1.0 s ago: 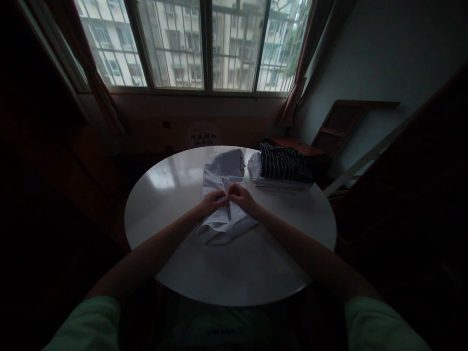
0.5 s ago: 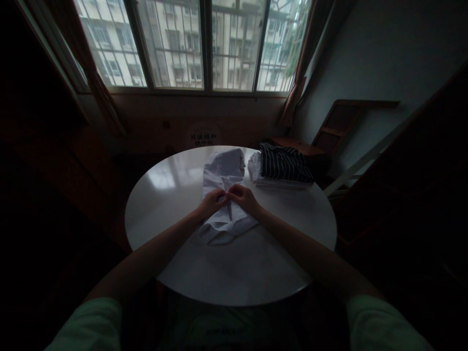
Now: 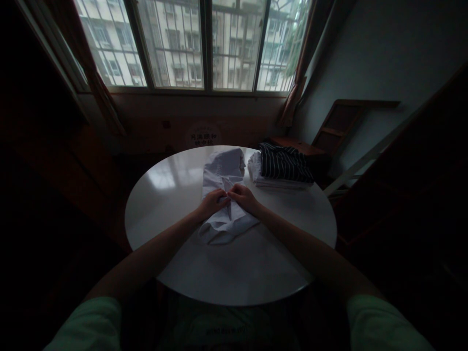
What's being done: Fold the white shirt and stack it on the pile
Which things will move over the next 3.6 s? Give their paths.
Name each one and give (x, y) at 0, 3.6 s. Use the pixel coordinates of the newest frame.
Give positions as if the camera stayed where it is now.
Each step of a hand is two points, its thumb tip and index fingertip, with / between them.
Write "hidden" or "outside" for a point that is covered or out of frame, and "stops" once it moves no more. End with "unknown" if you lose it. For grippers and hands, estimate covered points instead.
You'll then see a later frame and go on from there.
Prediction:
white shirt: (227, 195) (229, 209)
left hand: (229, 200)/(226, 201) (157, 171)/(154, 164)
right hand: (227, 193)/(232, 195) (356, 149)/(348, 146)

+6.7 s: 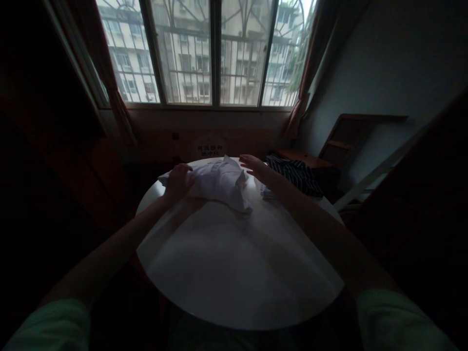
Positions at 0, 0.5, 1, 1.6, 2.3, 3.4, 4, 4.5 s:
white shirt: (214, 181) hidden hidden (189, 172) stops
black shirt with white stripes: (294, 175) (294, 175) (294, 177) (279, 179) (241, 210) (241, 214) stops
right hand: (239, 161)/(237, 161) (245, 195)/(245, 194) (279, 182)/(280, 178) (271, 177)/(269, 174) (240, 199)/(240, 201) (239, 203)/(239, 208) (240, 201)/(241, 203) (244, 198)/(244, 199)

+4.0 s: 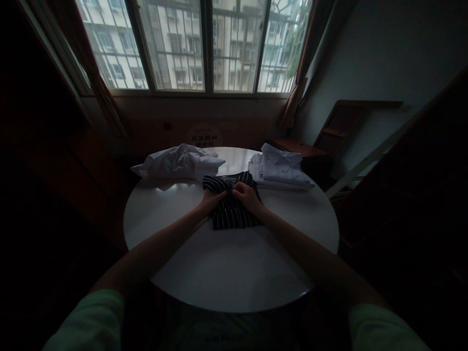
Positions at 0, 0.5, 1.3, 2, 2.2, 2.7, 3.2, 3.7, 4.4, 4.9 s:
left hand: (229, 192)/(224, 184) (228, 188)/(224, 183) (233, 194)/(232, 188) (230, 194)/(232, 196) (230, 195)/(232, 197) (230, 197)/(232, 198) (230, 191)/(229, 191) (232, 195)/(234, 191) (233, 194)/(230, 196) (231, 191)/(231, 196)
right hand: (232, 191)/(234, 192) (236, 187)/(237, 189) (233, 189)/(234, 190) (231, 190)/(232, 189) (231, 191)/(232, 190) (232, 191)/(234, 191) (238, 187)/(240, 188) (247, 181)/(247, 182) (236, 183)/(240, 185) (229, 196)/(235, 196)

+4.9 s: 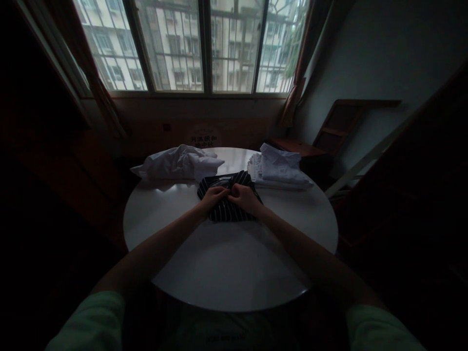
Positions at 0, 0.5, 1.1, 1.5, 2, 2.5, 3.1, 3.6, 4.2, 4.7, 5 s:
black shirt with white stripes: (230, 200) (230, 200) (229, 199) (230, 197) (224, 191) (224, 192) (222, 192) (226, 194) (226, 194) (225, 191) (223, 181)
left hand: (230, 191)/(230, 195) (230, 195)/(231, 196) (231, 195)/(233, 197) (228, 190)/(231, 190) (215, 177)/(219, 176) (216, 179)/(222, 176) (210, 173)/(215, 171) (231, 191)/(233, 185) (229, 186)/(232, 186) (224, 181)/(227, 183) (207, 168)/(209, 170)
right hand: (228, 196)/(234, 196) (230, 193)/(234, 197) (230, 190)/(234, 194) (239, 184)/(242, 189) (229, 191)/(234, 195) (229, 191)/(232, 193) (232, 190)/(232, 196) (236, 186)/(238, 194) (233, 188)/(236, 196) (245, 179)/(248, 187) (260, 170)/(259, 179)

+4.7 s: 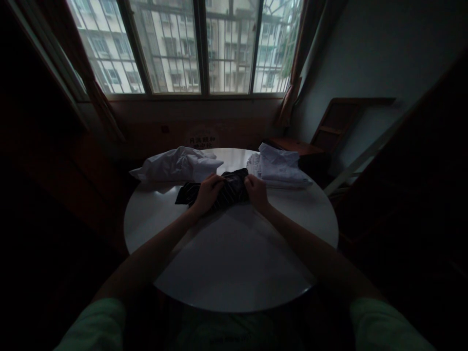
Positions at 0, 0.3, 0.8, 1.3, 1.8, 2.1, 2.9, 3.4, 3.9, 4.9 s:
black shirt with white stripes: (225, 192) (223, 183) (227, 200) (228, 204) (226, 206) (226, 205) (230, 198) (226, 198) (225, 199) (223, 192)
left hand: (224, 183)/(226, 184) (206, 169)/(209, 171) (205, 171)/(207, 168) (226, 193)/(229, 192) (227, 188)/(229, 189) (225, 188)/(227, 188) (231, 191)/(233, 185) (232, 191)/(230, 191) (230, 187)/(229, 193) (213, 176)/(217, 174)
right hand: (245, 179)/(247, 187) (259, 171)/(258, 180) (250, 170)/(250, 182) (246, 172)/(247, 179) (227, 190)/(233, 194) (230, 189)/(233, 195) (250, 169)/(249, 175) (233, 185)/(236, 188) (230, 192)/(236, 196) (260, 168)/(261, 176)

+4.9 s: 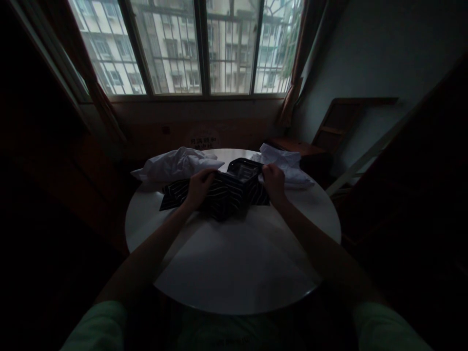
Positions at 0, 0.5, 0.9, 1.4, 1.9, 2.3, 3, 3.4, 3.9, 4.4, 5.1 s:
left hand: (214, 175)/(219, 173) (237, 196)/(236, 195) (234, 195)/(230, 197) (225, 190)/(219, 189) (225, 189)/(226, 185) (231, 191)/(230, 186) (232, 188)/(231, 187) (230, 187)/(229, 185) (202, 170)/(202, 166) (239, 204)/(238, 199) (227, 188)/(225, 187)
right hand: (262, 167)/(263, 175) (246, 174)/(247, 182) (247, 172)/(249, 176) (234, 191)/(236, 195) (228, 194)/(231, 191) (235, 190)/(234, 191) (235, 187)/(236, 190) (240, 184)/(242, 186) (264, 166)/(261, 165) (251, 175)/(251, 174) (235, 187)/(235, 184)

